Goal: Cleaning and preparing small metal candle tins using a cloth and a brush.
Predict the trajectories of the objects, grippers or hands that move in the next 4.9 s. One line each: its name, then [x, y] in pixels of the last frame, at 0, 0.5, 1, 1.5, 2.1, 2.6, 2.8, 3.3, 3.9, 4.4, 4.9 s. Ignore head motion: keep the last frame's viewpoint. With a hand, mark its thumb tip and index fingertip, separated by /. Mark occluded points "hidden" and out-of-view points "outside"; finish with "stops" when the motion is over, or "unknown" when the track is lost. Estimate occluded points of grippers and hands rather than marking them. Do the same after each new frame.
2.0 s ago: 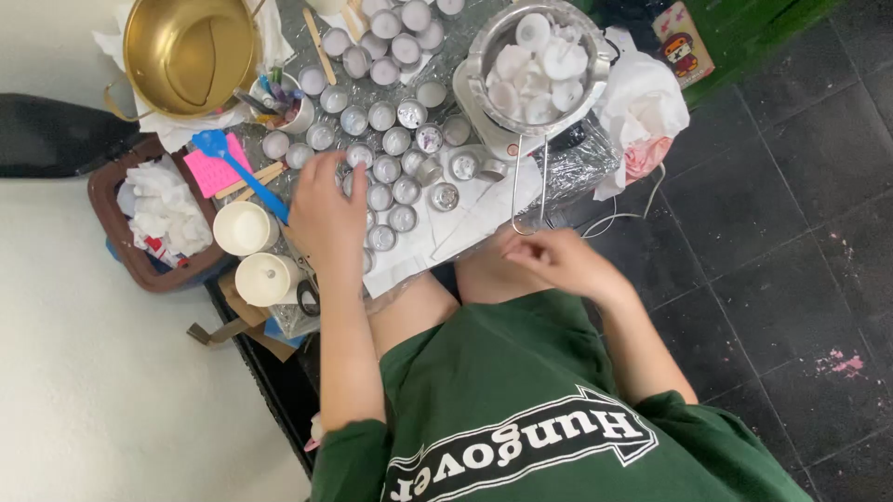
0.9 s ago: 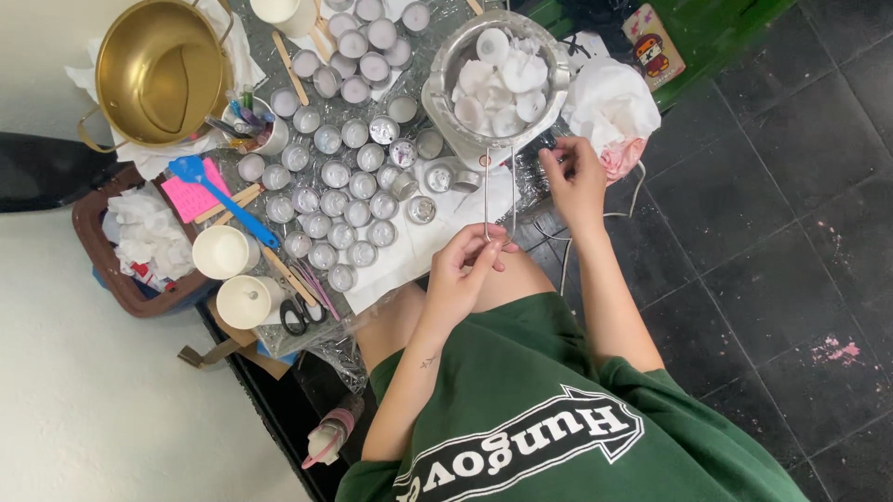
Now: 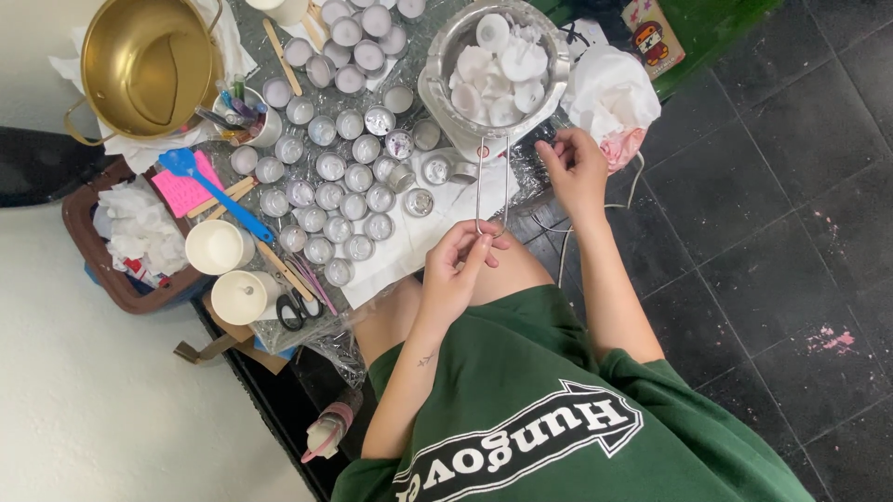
white tissue sheet: [611, 91] [611, 91] [619, 85] [600, 103] [631, 95] [722, 85] [753, 190] [482, 273] [390, 291] [387, 302] [388, 314]
small metal candle tin: [417, 202] [417, 202] [417, 202] [417, 202] [417, 202] [417, 202] [417, 202] [416, 192] [354, 269] [391, 256] [399, 254]
left hand: [487, 239]/[495, 230] [489, 238]/[495, 229] [486, 238]/[491, 225] [468, 244]/[475, 233] [429, 246]/[418, 236] [462, 252]/[455, 241] [436, 257]/[438, 248] [432, 201]/[398, 183] [374, 274]/[335, 253] [405, 279]/[377, 241] [408, 271]/[378, 244]
right hand: [539, 145]/[554, 141] [540, 144]/[555, 140] [603, 120]/[608, 118] [623, 116]/[620, 119] [677, 102]/[674, 97] [826, 120]/[849, 100] [857, 234]/[867, 209] [545, 260]/[601, 265] [435, 257]/[423, 227] [403, 256]/[397, 247] [412, 261]/[387, 248]

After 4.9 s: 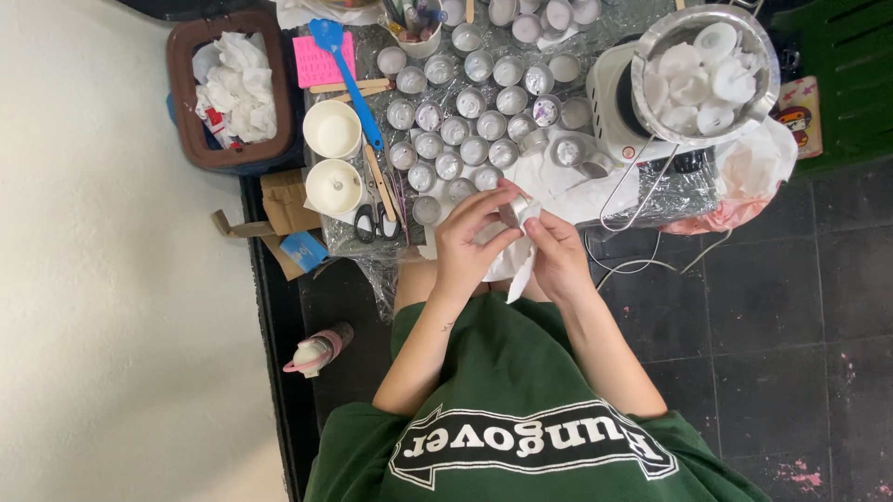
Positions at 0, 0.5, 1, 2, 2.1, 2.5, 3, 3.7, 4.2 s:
white tissue sheet: [513, 255] [514, 252] [510, 263] [504, 287] [504, 287] [503, 263] [492, 268] stops
small metal candle tin: [516, 211] [496, 209] [496, 215] [506, 231] [506, 231] [485, 221] [484, 220] [498, 217] [501, 217]
left hand: [519, 230]/[509, 191] [485, 213]/[494, 183] [494, 215]/[496, 204] [528, 259]/[516, 207] [523, 255]/[514, 210] [504, 232]/[484, 198] [500, 237]/[483, 189] [504, 232]/[496, 197] [513, 235]/[495, 204]
right hand: [529, 221]/[508, 200] [534, 217]/[523, 198] [501, 224]/[505, 213] [529, 225]/[511, 225] [530, 226]/[514, 224] [532, 215]/[530, 204] [498, 233]/[496, 206] [508, 227]/[511, 197] [522, 223]/[514, 199]

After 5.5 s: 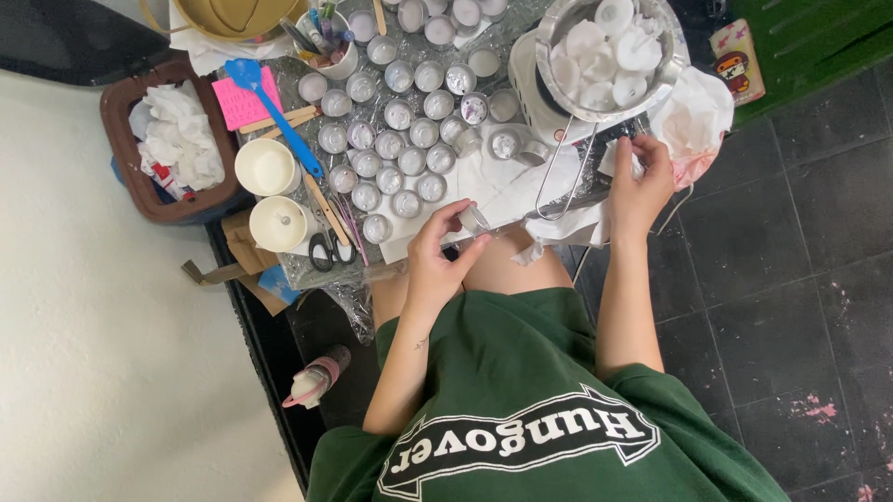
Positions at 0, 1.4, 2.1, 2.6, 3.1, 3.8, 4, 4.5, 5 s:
white tissue sheet: [572, 223] [650, 209] [444, 257] [484, 237] [458, 253] [460, 258] [454, 260] [462, 262] [469, 260]
small metal candle tin: [473, 219] [452, 217] [416, 215] [417, 219] [443, 221] [439, 215] [439, 220] [449, 224] [453, 224]
left hand: [487, 238]/[467, 204] [466, 233]/[446, 199] [416, 225]/[411, 199] [418, 227]/[415, 200] [447, 231]/[439, 200] [438, 223]/[429, 204] [434, 224]/[424, 207] [448, 234]/[437, 233] [453, 232]/[441, 228]
right hand: [625, 141]/[635, 140] [714, 188]/[743, 168] [453, 234]/[450, 226] [529, 221]/[530, 209] [461, 207]/[461, 195] [458, 232]/[453, 210] [456, 231]/[450, 198] [465, 218]/[469, 213] [472, 217]/[474, 211]

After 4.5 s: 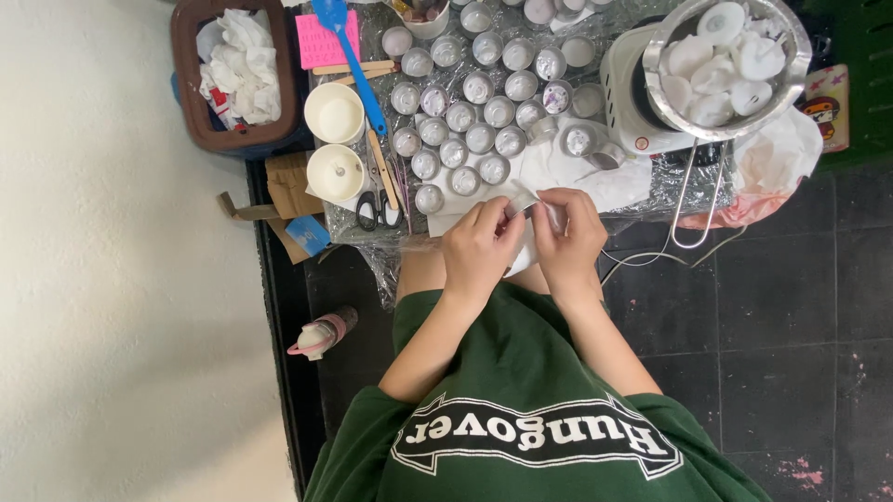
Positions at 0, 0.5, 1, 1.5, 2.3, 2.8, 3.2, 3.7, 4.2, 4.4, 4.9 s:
white tissue sheet: [525, 245] [529, 245] [533, 251] [526, 251] [534, 249] [535, 247] [528, 254] [544, 242] [545, 249] [542, 260] [552, 252]
small metal candle tin: [523, 204] [525, 205] [529, 200] [520, 200] [534, 194] [535, 197] [522, 204] [538, 180] [546, 173] stops
small metal candle tin: [543, 130] [543, 130] [543, 130] [543, 130] [543, 130] [543, 130] [543, 130] [543, 130] [546, 129] [544, 137] [525, 200]
left hand: [518, 214]/[508, 211] [522, 213]/[512, 206] [526, 216]/[520, 180] [519, 204]/[510, 187] [530, 203]/[524, 179] [535, 212]/[529, 180] [518, 206]/[512, 198] [531, 178]/[520, 157] [548, 148]/[536, 118] [550, 157]/[540, 139] [535, 219]/[517, 174]
right hand: [537, 202]/[545, 197] [542, 203]/[547, 197] [543, 205]/[549, 196] [536, 203]/[535, 178] [543, 203]/[550, 192] [550, 202]/[552, 191] [539, 208]/[524, 191] [575, 218]/[586, 206] [587, 235]/[585, 231] [574, 238]/[571, 233] [597, 231]/[601, 194]

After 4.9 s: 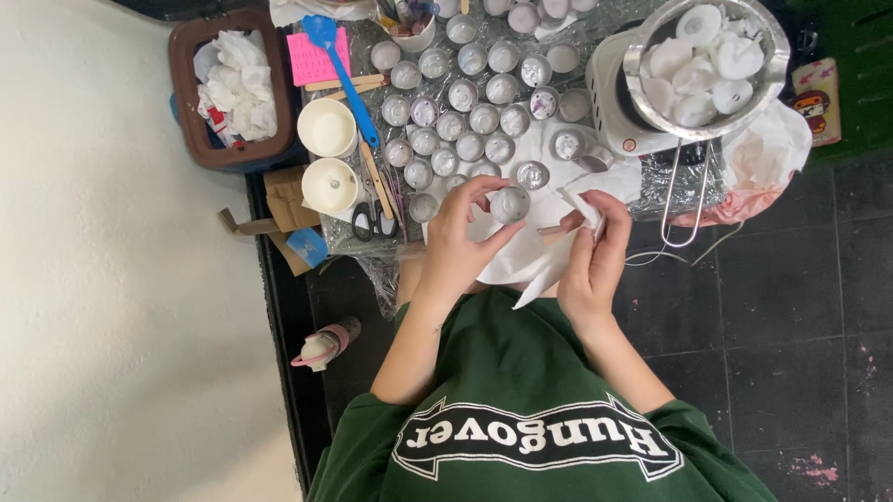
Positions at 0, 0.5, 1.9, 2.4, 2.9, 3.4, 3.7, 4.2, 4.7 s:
white tissue sheet: [537, 255] [510, 270] [529, 265] [503, 283] [499, 279] [497, 281] [517, 280] [541, 258] [541, 258]
small metal candle tin: [509, 205] [521, 220] [524, 226] [513, 232] [507, 217] [511, 222] [520, 227] [544, 140] [539, 142]
small metal candle tin: [596, 159] [596, 159] [596, 159] [596, 159] [596, 159] [596, 159] [596, 159] [596, 159] [591, 179]
left hand: [519, 223]/[498, 180] [519, 244]/[511, 200] [533, 245]/[513, 185] [514, 233]/[518, 205] [496, 216]/[508, 196] [519, 231]/[513, 184] [531, 241]/[524, 186] [555, 155]/[547, 117] [560, 182]/[552, 149]
right hand: [580, 232]/[581, 195] [520, 243]/[527, 234] [561, 204]/[564, 194] [508, 248]/[514, 224] [516, 230]/[519, 214] [532, 230]/[520, 209] [546, 218]/[543, 206] [589, 193]/[602, 180] [602, 180]/[610, 181]

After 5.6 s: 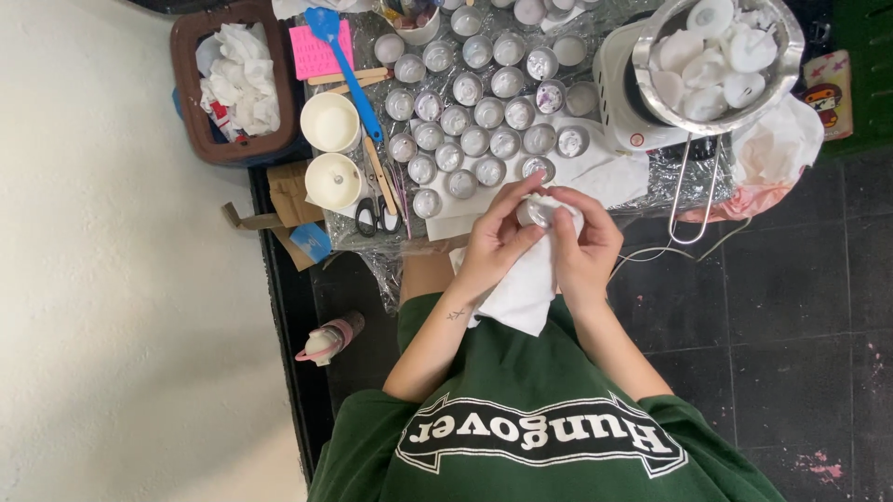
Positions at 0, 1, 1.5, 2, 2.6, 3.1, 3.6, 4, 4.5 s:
white tissue sheet: [522, 286] [522, 283] [544, 266] [544, 276] [515, 281] [541, 277] [517, 282] [519, 274] [538, 265]
small metal candle tin: [539, 212] [534, 214] [535, 221] [549, 221] [534, 201] [541, 219] [544, 227] [545, 218] [560, 176]
left hand: [544, 232]/[539, 176] [542, 237]/[535, 214] [532, 247]/[535, 225] [542, 242]/[540, 235] [535, 222]/[524, 216] [541, 244]/[542, 233] [531, 242]/[533, 229] [531, 231]/[531, 223] [557, 203]/[559, 188]
right hand: [560, 209]/[564, 196] [537, 226]/[533, 202] [545, 240]/[543, 232] [563, 213]/[559, 202] [550, 220]/[547, 195] [583, 213]/[586, 202] [542, 242]/[538, 207] [566, 210]/[550, 194] [620, 229]/[602, 225]

